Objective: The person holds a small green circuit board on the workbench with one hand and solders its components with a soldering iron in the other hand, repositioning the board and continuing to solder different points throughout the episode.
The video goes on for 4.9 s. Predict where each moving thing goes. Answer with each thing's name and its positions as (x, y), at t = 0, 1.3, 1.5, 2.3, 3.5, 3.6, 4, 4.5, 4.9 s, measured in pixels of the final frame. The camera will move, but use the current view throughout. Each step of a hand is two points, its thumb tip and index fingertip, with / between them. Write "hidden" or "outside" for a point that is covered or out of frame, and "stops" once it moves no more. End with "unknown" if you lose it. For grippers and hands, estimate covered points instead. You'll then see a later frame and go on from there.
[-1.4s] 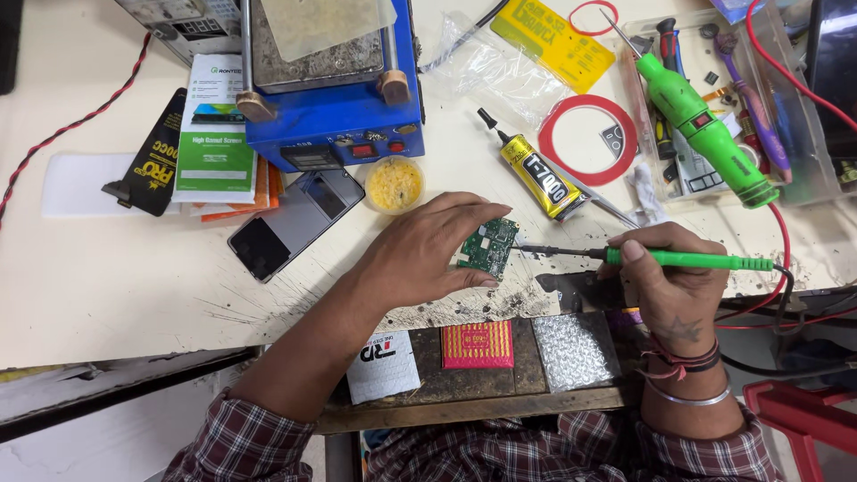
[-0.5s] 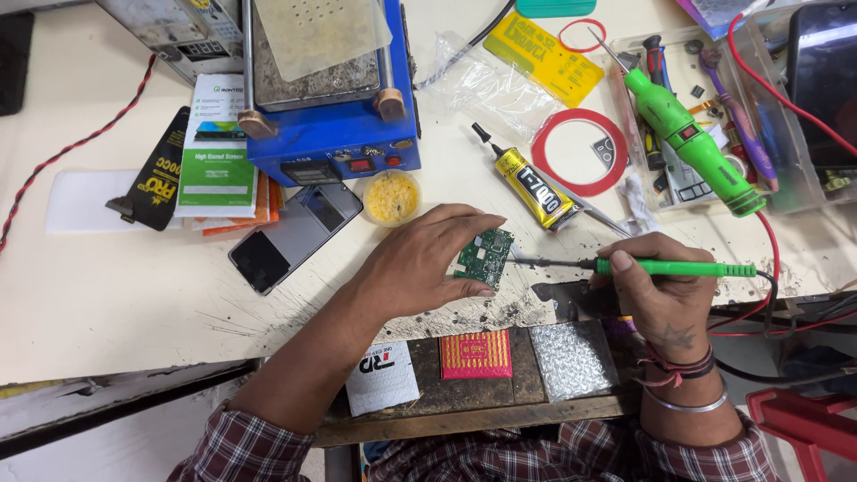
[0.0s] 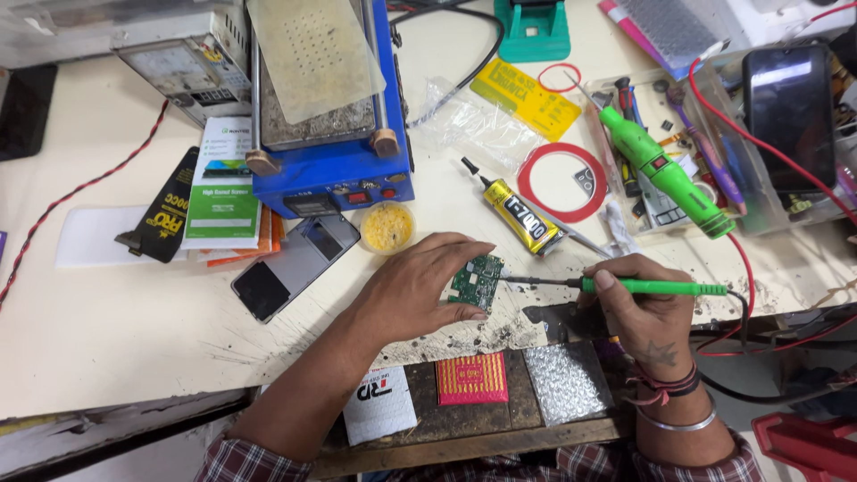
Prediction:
small green circuit board: (475, 281) (485, 273) (485, 273) (487, 276) (487, 274) (488, 274) (487, 270) stops
slim green soldering iron: (620, 285) (607, 278) (607, 280) (607, 281) (616, 274) (615, 274) (617, 267) (620, 257) (616, 256)
left hand: (482, 323)/(488, 248) (494, 308)/(499, 238) (494, 307)/(499, 235) (492, 312)/(498, 237) (495, 310)/(500, 230) (496, 309)/(499, 229) (498, 306)/(500, 226) stops
right hand: (600, 276)/(592, 276) (590, 269)/(581, 269) (591, 270)/(580, 271) (591, 272)/(580, 272) (601, 265)/(592, 268) (600, 263)/(591, 265) (603, 257)/(593, 256) (607, 249)/(596, 248) (602, 249)/(592, 247)

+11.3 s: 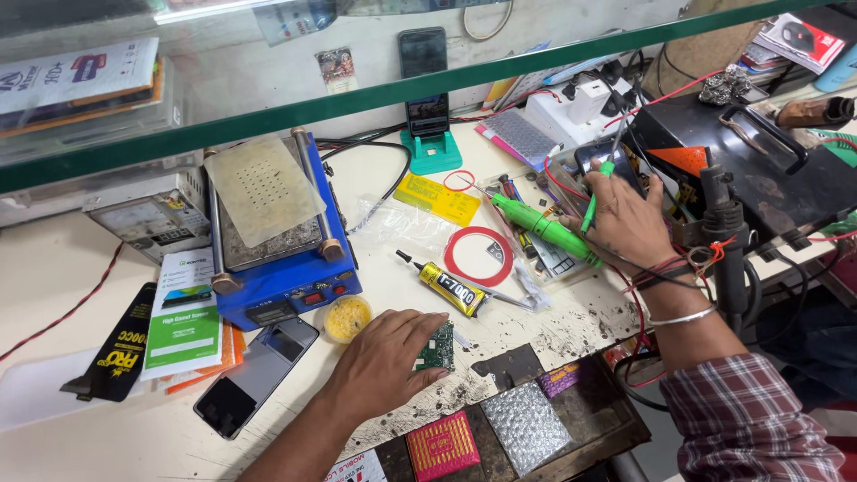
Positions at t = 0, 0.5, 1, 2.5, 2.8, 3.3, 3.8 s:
slim green soldering iron: (599, 191) (586, 290) (545, 329) (575, 244) (521, 329) (540, 321) (545, 332)
left hand: (446, 376)/(441, 314) (447, 376)/(439, 305) (443, 375)/(425, 294) (440, 371)/(423, 296) (440, 371)/(419, 294) (437, 371)/(413, 321) (434, 372)/(411, 316)
right hand: (561, 220)/(589, 178) (559, 276)/(553, 254) (529, 326)/(525, 320) (553, 250)/(555, 230) (517, 328)/(507, 308) (531, 323)/(526, 310) (535, 325)/(529, 322)

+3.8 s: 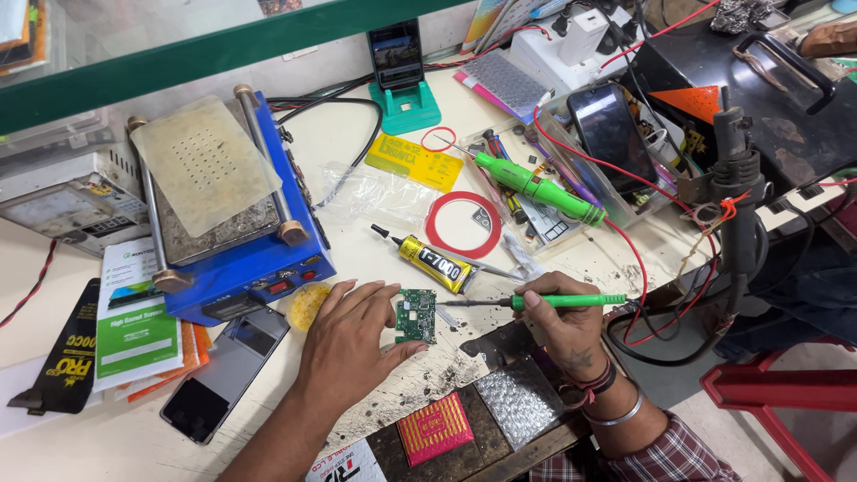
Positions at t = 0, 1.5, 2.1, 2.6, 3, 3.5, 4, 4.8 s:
slim green soldering iron: (538, 301) (552, 320) stops
left hand: (422, 350)/(394, 293) (425, 353)/(397, 308) (426, 353)/(396, 317) (426, 353)/(401, 299) (427, 352)/(400, 305) (427, 353)/(401, 305) (428, 352)/(404, 296) (428, 352)/(404, 294)
right hand: (528, 294)/(521, 292) (538, 312)/(533, 307) stops

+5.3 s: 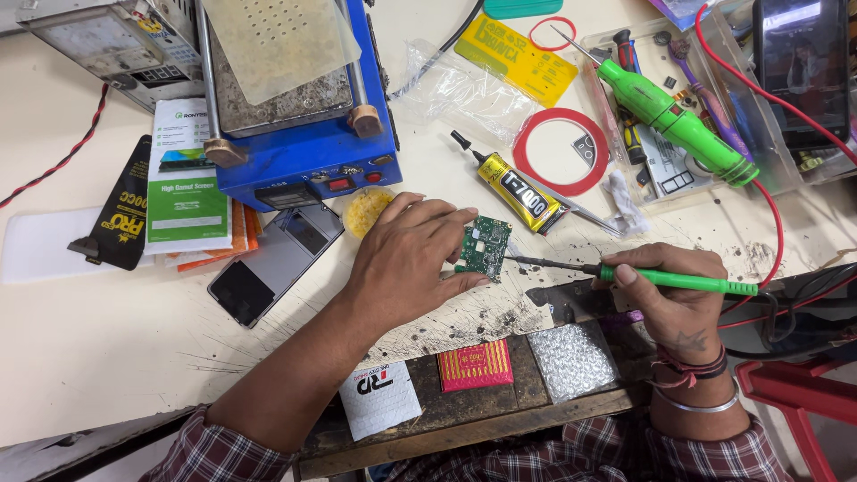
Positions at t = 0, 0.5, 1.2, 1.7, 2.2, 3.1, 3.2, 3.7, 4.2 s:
slim green soldering iron: (637, 276) (636, 272) (636, 275) (633, 274) (632, 274) (633, 273) (634, 274) (632, 271) (627, 260)

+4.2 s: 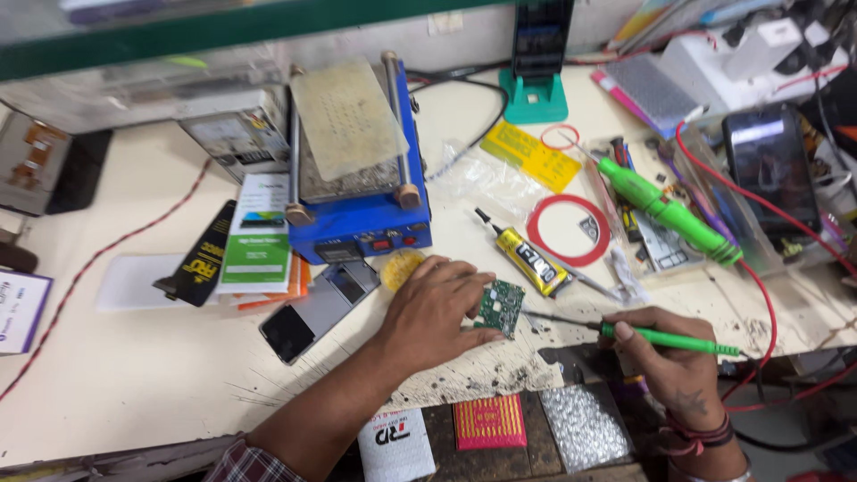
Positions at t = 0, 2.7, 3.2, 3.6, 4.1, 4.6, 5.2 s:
slim green soldering iron: (635, 333) (625, 299) (628, 303) (637, 297) (626, 296) (639, 312) (674, 326)
right hand: (620, 329)/(611, 323) (613, 295)/(600, 290) (618, 299)/(606, 292) (626, 293)/(614, 286) (618, 295)/(607, 287) (631, 309)/(619, 302) (664, 319)/(650, 314)

